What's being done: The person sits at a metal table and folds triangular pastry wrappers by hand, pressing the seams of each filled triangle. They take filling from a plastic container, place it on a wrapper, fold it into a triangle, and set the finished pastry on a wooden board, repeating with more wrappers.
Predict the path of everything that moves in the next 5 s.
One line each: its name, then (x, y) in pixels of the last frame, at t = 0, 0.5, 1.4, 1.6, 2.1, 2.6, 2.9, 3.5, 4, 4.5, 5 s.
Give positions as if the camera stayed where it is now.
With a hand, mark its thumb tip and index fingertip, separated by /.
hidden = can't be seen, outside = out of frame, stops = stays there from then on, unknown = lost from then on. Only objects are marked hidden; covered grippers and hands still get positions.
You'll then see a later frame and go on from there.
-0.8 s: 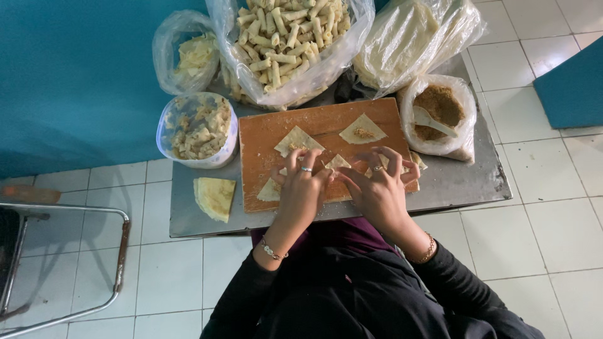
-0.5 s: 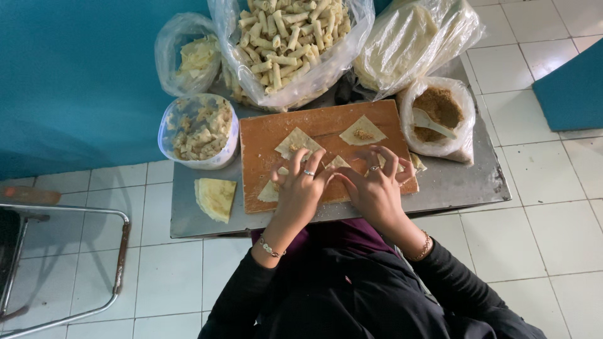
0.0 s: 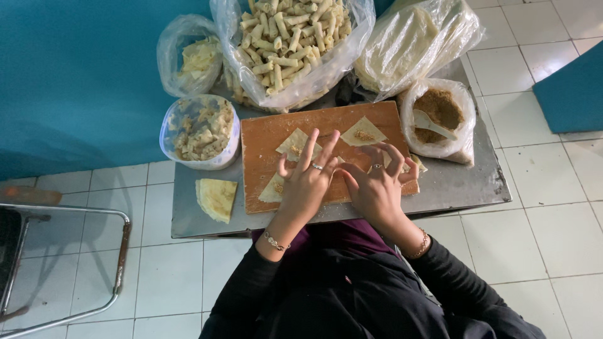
left hand: (334, 166)/(335, 159) (335, 162)/(334, 153) (278, 184)/(286, 163) (250, 195)/(253, 183) (266, 194)/(258, 189) (276, 197)/(265, 192) (275, 194)/(272, 191) (286, 192)/(287, 174) (284, 191)/(282, 184) (284, 193)/(284, 187) (281, 197)/(284, 186)
right hand: (341, 175)/(343, 167) (353, 175)/(342, 161) (340, 154)/(343, 144) (323, 192)/(321, 184) (305, 165)/(302, 140) (311, 201)/(315, 185) (300, 192)/(311, 180) (300, 196)/(305, 179) (302, 197)/(300, 187) (300, 199)/(295, 187) (297, 204)/(297, 188)

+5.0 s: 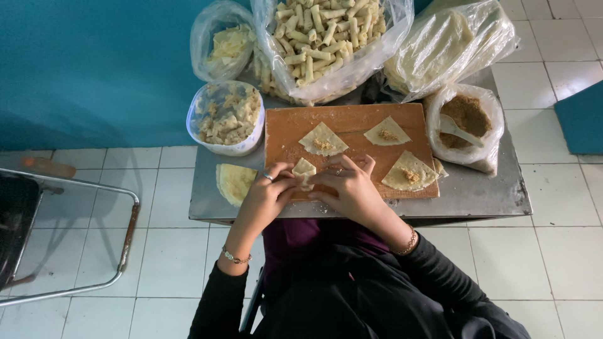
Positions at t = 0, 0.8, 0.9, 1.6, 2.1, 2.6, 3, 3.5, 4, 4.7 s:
left hand: (295, 190)/(299, 180) (299, 178)/(294, 174) (300, 178)/(294, 171) (299, 181)/(296, 177) (297, 182)/(294, 175) (297, 177)/(295, 174) (295, 177)/(293, 170) (289, 174)/(296, 162) (286, 173)/(295, 155) (223, 158)/(227, 139)
right hand: (311, 199)/(312, 182) (308, 181)/(308, 174) (307, 180)/(307, 173) (307, 185)/(307, 176) (307, 177)/(303, 170) (305, 181)/(303, 175) (306, 176)/(302, 172) (309, 170)/(304, 165) (313, 169)/(303, 155) (297, 180)/(296, 170)

